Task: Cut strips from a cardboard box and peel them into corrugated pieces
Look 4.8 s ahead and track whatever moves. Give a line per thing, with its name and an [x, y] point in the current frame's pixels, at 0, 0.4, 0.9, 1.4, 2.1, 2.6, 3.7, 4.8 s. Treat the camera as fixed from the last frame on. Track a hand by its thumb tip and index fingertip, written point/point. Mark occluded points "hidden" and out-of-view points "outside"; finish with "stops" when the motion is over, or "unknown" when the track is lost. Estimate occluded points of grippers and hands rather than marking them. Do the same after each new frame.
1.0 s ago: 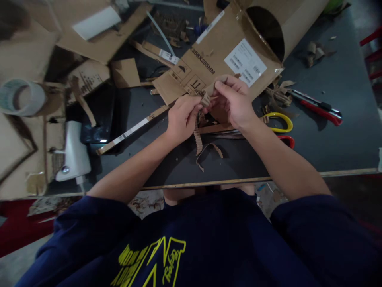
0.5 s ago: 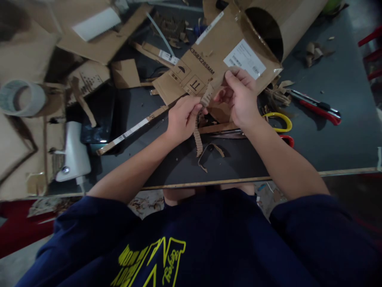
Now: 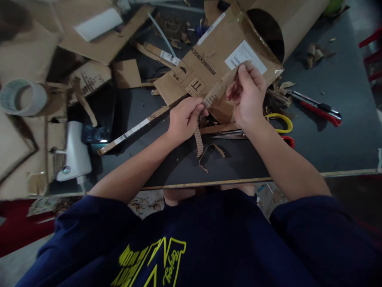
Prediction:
corrugated cardboard strip: [198, 121] [190, 113] [191, 110] [191, 112] [186, 107] [186, 110] hidden [184, 119]
peeled brown paper liner: [227, 81] [241, 78] [239, 86] [233, 98] hidden hidden hidden hidden
small cardboard square: [168, 87] [168, 87] [168, 87] [168, 87] [168, 87] [168, 87] [168, 89] [205, 95]
left hand: [202, 105]/[207, 115] [183, 90]/[195, 95] [182, 82]/[195, 90] [182, 84]/[193, 89] [182, 82]/[188, 89] [186, 87]/[190, 91] unknown
right hand: [238, 64]/[240, 75] [257, 63]/[257, 66] [236, 65]/[233, 75] [230, 74]/[231, 99] [277, 53]/[276, 55] [280, 88]/[276, 58] [191, 92]/[176, 80] [220, 102]/[220, 101]

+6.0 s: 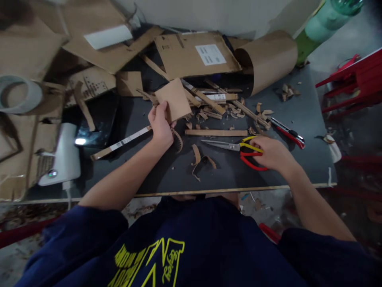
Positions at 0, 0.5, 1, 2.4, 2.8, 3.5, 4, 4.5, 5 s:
corrugated cardboard strip: [174, 134] [175, 111] [185, 141] [193, 121] [196, 122] [208, 133] [209, 135] [208, 139] [210, 134]
small cardboard square: [174, 100] [193, 108] [203, 129] [203, 137] stops
scissors with red and yellow handles: [241, 147] [240, 122] stops
left hand: [163, 100]/[166, 107] [184, 109]/[183, 111] [199, 118]/[195, 126] [187, 122]/[188, 121] [184, 122]/[186, 120] [204, 138]/[207, 128] [207, 137]/[209, 129] [208, 136]/[207, 134] [205, 133]/[204, 128]
right hand: [257, 152]/[251, 147] [243, 125]/[249, 119] [210, 119]/[207, 119] [214, 123]/[205, 118] [213, 121]/[208, 117] [214, 126]/[210, 121] [212, 129]/[205, 125] [211, 132]/[207, 133] [214, 127]/[207, 121]

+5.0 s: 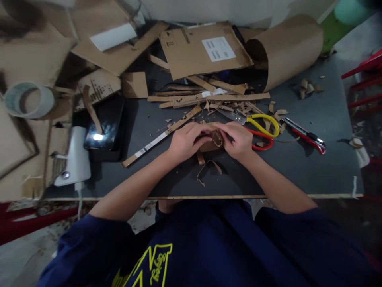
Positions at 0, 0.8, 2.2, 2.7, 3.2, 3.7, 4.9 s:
corrugated cardboard strip: [215, 138] [209, 129] [206, 130] [206, 132] [206, 133] [207, 128] [208, 132]
left hand: [211, 137]/[210, 132] [206, 135]/[206, 123] [206, 137]/[208, 131] [206, 139]/[208, 130] [208, 140]/[208, 133] [206, 135]/[206, 124] [212, 138]/[211, 134]
right hand: [221, 130]/[212, 125] [216, 133]/[213, 126] [212, 133]/[210, 132] [212, 134]/[211, 132] [213, 134]/[208, 135] [217, 132]/[216, 126] [213, 134]/[215, 132]

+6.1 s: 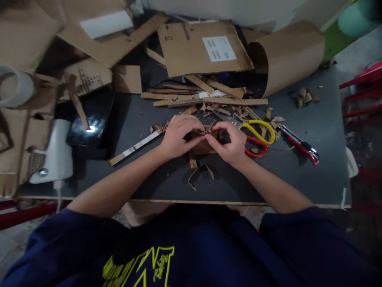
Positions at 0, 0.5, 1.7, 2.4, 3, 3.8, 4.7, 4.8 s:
corrugated cardboard strip: [205, 131] [200, 132] [204, 131] [202, 130] [203, 131] [208, 141] [192, 132] [193, 133]
left hand: [207, 136]/[203, 130] [206, 139]/[200, 133] [203, 135]/[200, 133] [204, 137]/[203, 133] [205, 139]/[202, 135] [205, 143]/[204, 140] [198, 136]/[197, 140] [199, 137]/[199, 140]
right hand: [208, 136]/[213, 131] [209, 136]/[203, 135] [214, 135]/[213, 126] [208, 136]/[206, 131] [211, 134]/[207, 134] [219, 141]/[221, 147] [330, 114]/[330, 89] [293, 128]/[293, 110]

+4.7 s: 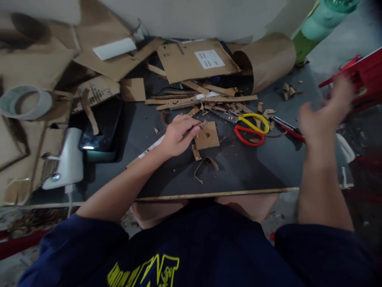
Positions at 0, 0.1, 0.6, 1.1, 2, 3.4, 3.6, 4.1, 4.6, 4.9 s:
corrugated cardboard strip: [194, 126] [194, 126] [196, 123] [193, 114] [193, 118] [202, 119] [195, 124] [195, 124] [199, 122] [200, 122]
scissors with red and yellow handles: [240, 124] [240, 124] [243, 125] [244, 147] [223, 151] [252, 142] [253, 143] [262, 143] stops
left hand: [200, 128]/[199, 134] [201, 129]/[200, 134] [199, 125]/[199, 133] [196, 116]/[196, 128] [202, 121]/[200, 133] [195, 124]/[193, 116] [197, 129]/[193, 120] [195, 126]/[194, 124] [191, 122]/[191, 120] [190, 123]/[190, 121]
right hand: [309, 97]/[303, 77] [281, 114]/[279, 99] [248, 135]/[251, 128] [258, 170]/[241, 169] [225, 171]/[227, 166] [242, 148]/[250, 157] [248, 149]/[260, 154] [219, 128]/[214, 114] [213, 120]/[206, 121] [216, 119]/[208, 121]

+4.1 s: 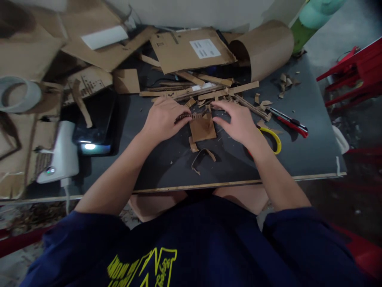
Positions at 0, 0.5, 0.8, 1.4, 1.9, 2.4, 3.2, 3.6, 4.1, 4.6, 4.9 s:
corrugated cardboard strip: [192, 116] [196, 114] [196, 114] [196, 114] [195, 115] [196, 113] [203, 112] [205, 106] [199, 96] [203, 100] [204, 103]
scissors with red and yellow handles: [263, 136] [263, 136] [263, 136] [263, 136] [263, 136] [263, 136] [252, 135] [247, 134] [232, 148] [217, 149] [214, 148]
left hand: [192, 118]/[191, 116] [187, 114]/[188, 112] [187, 115]/[187, 113] [185, 118]/[185, 118] [185, 118]/[186, 116] [185, 116]/[186, 115] [190, 117]/[190, 120] [191, 114]/[190, 118] [188, 105]/[189, 112] [193, 107]/[190, 116] [195, 109]/[190, 118]
right hand: [215, 120]/[211, 105] [210, 112]/[202, 113] [212, 111]/[205, 113] stops

